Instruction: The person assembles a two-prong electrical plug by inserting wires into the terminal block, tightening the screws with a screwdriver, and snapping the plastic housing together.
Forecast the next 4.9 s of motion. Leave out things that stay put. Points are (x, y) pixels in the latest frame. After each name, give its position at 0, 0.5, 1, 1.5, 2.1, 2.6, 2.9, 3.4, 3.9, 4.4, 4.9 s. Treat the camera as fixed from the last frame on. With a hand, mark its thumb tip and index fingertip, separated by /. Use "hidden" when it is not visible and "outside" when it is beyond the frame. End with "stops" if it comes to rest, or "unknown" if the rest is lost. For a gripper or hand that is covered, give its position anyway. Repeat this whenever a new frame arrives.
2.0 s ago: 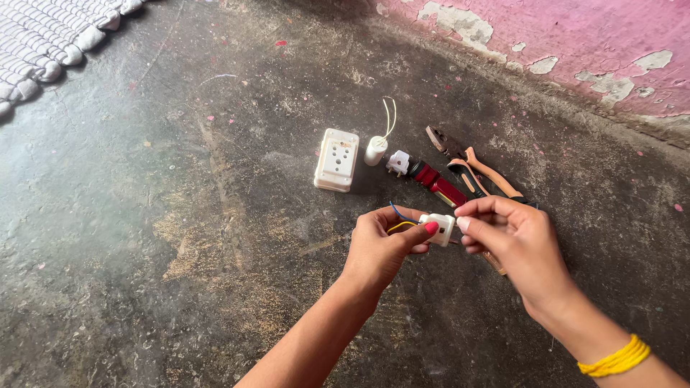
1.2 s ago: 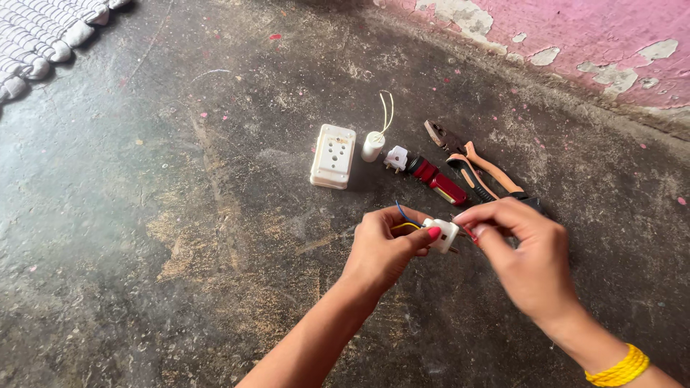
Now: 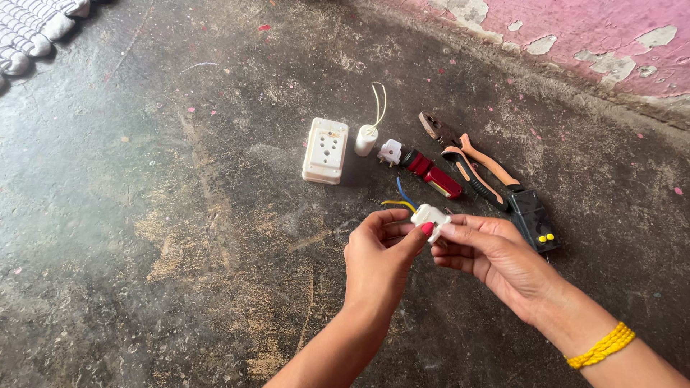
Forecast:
white two-pin plug with blue and yellow wires: (430, 222) (425, 220) (428, 189) (431, 174) (424, 182) (391, 189) (388, 190) (397, 196) stops
red and amber tester screwdriver: hidden hidden hidden hidden hidden (480, 228) (469, 224) (493, 203) (443, 210) stops
left hand: (428, 227)/(407, 219) (431, 223)/(414, 215) (429, 200)/(411, 197) (417, 212)/(435, 172) (423, 199)/(415, 172) (388, 191)/(392, 191) (385, 194)/(387, 193) (394, 199)/(393, 200) (396, 204)/(392, 200) (393, 209)/(386, 203) (394, 207)/(385, 201)
right hand: (450, 226)/(433, 226) (455, 216)/(433, 220) (450, 194)/(427, 195) (453, 185)/(435, 184) (460, 179)/(431, 189) (475, 192)/(460, 190) (478, 245)/(485, 229) (513, 218)/(511, 203) (452, 221)/(450, 206) (447, 224)/(444, 207) (446, 222)/(438, 206)

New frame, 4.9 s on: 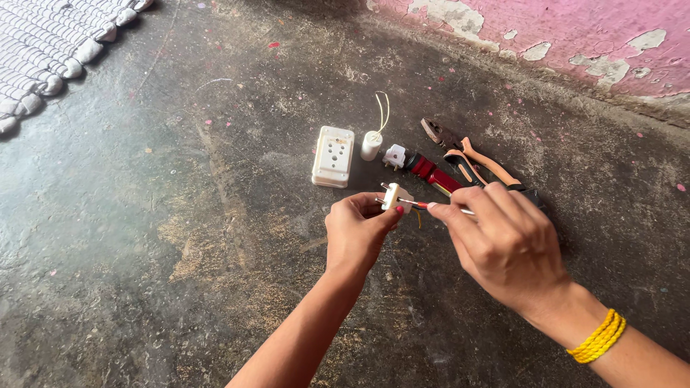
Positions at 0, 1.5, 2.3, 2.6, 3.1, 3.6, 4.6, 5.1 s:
white two-pin plug with blue and yellow wires: (397, 199) (393, 165) (403, 168) (402, 165) (395, 173) (399, 175) (392, 164) (404, 156)
red and amber tester screwdriver: (439, 208) (419, 196) (422, 190) (435, 199) (434, 194) (433, 200) (420, 185) (440, 191)
left hand: (399, 208)/(391, 203) (393, 173)/(384, 165) (402, 176)/(394, 167) (399, 173)/(395, 159) (394, 177)/(390, 173) (400, 183)/(394, 175) (391, 171)/(385, 162) (403, 166)/(395, 156)
right hand: (447, 218)/(438, 203) (414, 198)/(424, 201) (426, 198)/(430, 188) (437, 188)/(424, 184) (432, 199)/(425, 178) (430, 199)/(427, 186) (433, 187)/(430, 188) (436, 188)/(429, 194)

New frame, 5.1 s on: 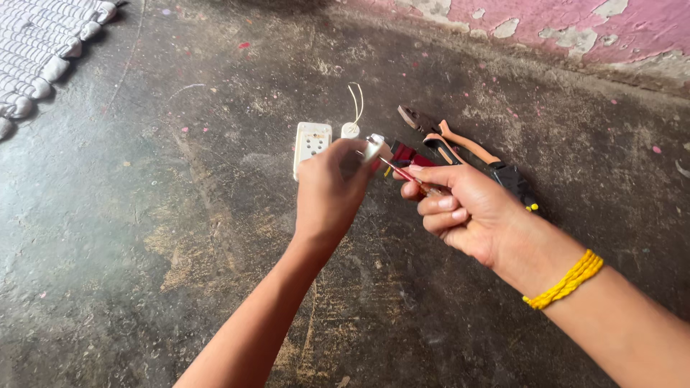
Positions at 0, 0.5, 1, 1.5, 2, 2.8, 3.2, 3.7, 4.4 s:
white two-pin plug with blue and yellow wires: (376, 150) (379, 159) (369, 173) (366, 171) (368, 172) (360, 165) (365, 168) (365, 162) (358, 185)
red and amber tester screwdriver: (415, 181) (413, 194) (422, 185) (408, 188) (402, 189) (390, 179) (392, 182) (395, 178) (427, 203)
left hand: (376, 160)/(368, 151) (374, 167)/(371, 154) (372, 179)/(366, 173) (368, 179)/(364, 174) (368, 182)/(364, 174) (362, 172)/(357, 166) (369, 176)/(362, 169) (358, 171)/(355, 166) (354, 185)/(354, 187)
right hand: (411, 179)/(405, 186) (408, 183)/(395, 194) (425, 192)/(416, 174) (408, 190)/(406, 181) (406, 195)/(408, 184) (394, 179)/(398, 184) (402, 190)/(401, 177) (399, 178)/(406, 182) (431, 205)/(432, 210)

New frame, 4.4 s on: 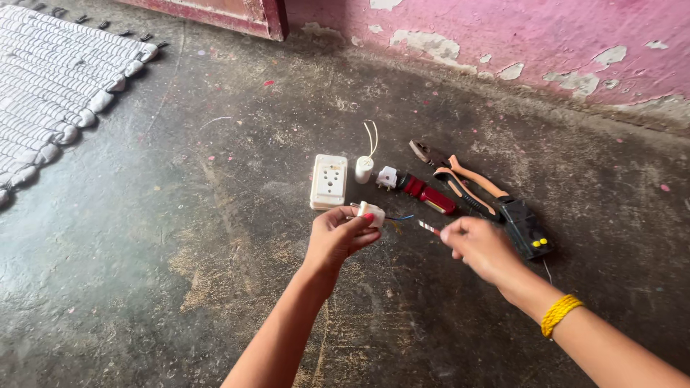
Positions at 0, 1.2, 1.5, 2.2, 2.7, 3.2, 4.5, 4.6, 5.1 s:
white two-pin plug with blue and yellow wires: (371, 214) (412, 217) (408, 217) (384, 217) (381, 221) (380, 218) (374, 199) (375, 200) (364, 217)
red and amber tester screwdriver: (439, 233) (435, 244) (435, 244) (441, 246) (417, 225) (411, 232) (409, 221) (410, 220) (429, 237)
left hand: (367, 214)/(367, 215) (406, 218)/(409, 220) (401, 225)/(404, 220) (380, 224)/(376, 225) (379, 226)/(374, 223) (380, 223)/(377, 220) (377, 210)/(365, 200) (376, 211)/(366, 199) (362, 218)/(357, 207)
right hand: (443, 235)/(443, 241) (437, 225)/(443, 230) (446, 217)/(449, 216) (448, 252)/(450, 245) (427, 234)/(419, 221) (426, 246)/(410, 226) (403, 224)/(406, 217) (400, 219)/(402, 214) (431, 238)/(422, 235)

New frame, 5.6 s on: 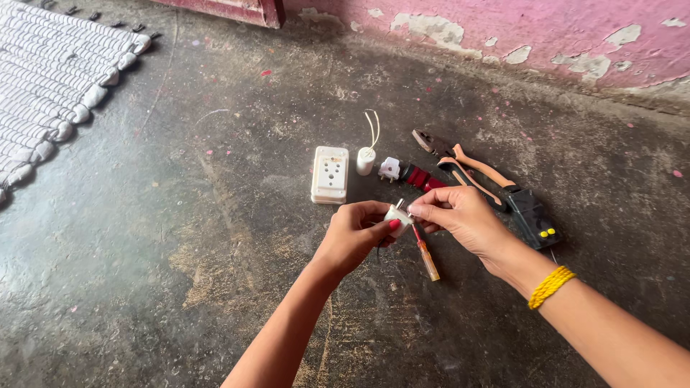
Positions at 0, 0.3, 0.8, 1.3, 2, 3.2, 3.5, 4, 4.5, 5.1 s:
white two-pin plug with blue and yellow wires: (398, 220) (410, 210) (420, 203) (371, 197) (295, 176) (276, 194) stops
red and amber tester screwdriver: (424, 251) (424, 251) (424, 251) (424, 251) (424, 251) (424, 251) (449, 218) (439, 176) (440, 209) (420, 211)
small lilac-white plug without wires: (390, 168) (390, 168) (390, 168) (390, 168) (390, 168) (398, 216) (398, 214) (416, 218) (379, 201) (389, 207)
left hand: (395, 220)/(399, 215) (409, 213)/(405, 200) (424, 214)/(417, 198) (349, 196)/(350, 195) (299, 177)/(293, 174) (396, 204)/(402, 199) (394, 206)/(398, 200) (420, 209)/(420, 208) (376, 193)/(382, 202) (385, 205)/(394, 209)
right hand: (417, 207)/(411, 213) (429, 201)/(426, 203) (430, 192)/(432, 191) (388, 194)/(387, 192) (347, 186)/(342, 182) (433, 245)/(444, 215) (462, 238)/(460, 228) (434, 195)/(435, 212) (449, 218)/(437, 200) (436, 228)/(423, 212)

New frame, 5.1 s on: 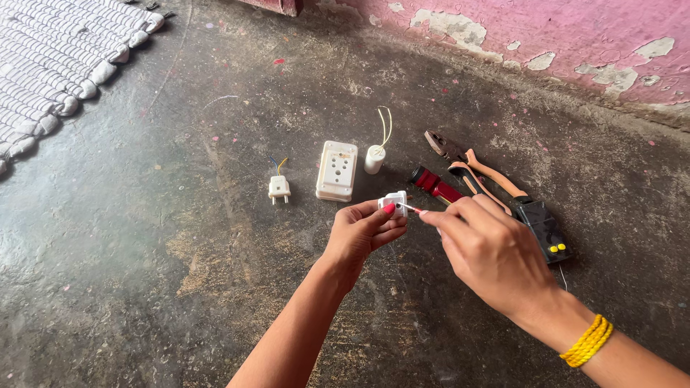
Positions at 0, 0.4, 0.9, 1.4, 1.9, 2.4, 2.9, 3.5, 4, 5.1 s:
red and amber tester screwdriver: (428, 216) (434, 225) (420, 221) (438, 249) (458, 235) (472, 230) (463, 230) (461, 228) hidden hidden
small lilac-white plug without wires: (394, 206) (392, 208) (393, 204) (415, 246) (409, 239) (424, 226) (427, 228) (427, 220) stops
left hand: (391, 205)/(399, 208) (391, 207)/(397, 211) (389, 206)/(393, 207) (417, 241)/(415, 220) (401, 252)/(399, 231) (418, 236)/(410, 217) (419, 240)/(416, 216) (419, 231)/(415, 207) stops
right hand: (441, 233)/(429, 215) (444, 238)/(425, 220) (439, 230)/(427, 220) (447, 245)/(437, 237) (460, 232)/(451, 217) (458, 230)/(463, 222) (456, 227)/(456, 221) (450, 219)/(472, 234) (451, 227)/(460, 229) (448, 238)/(461, 234)

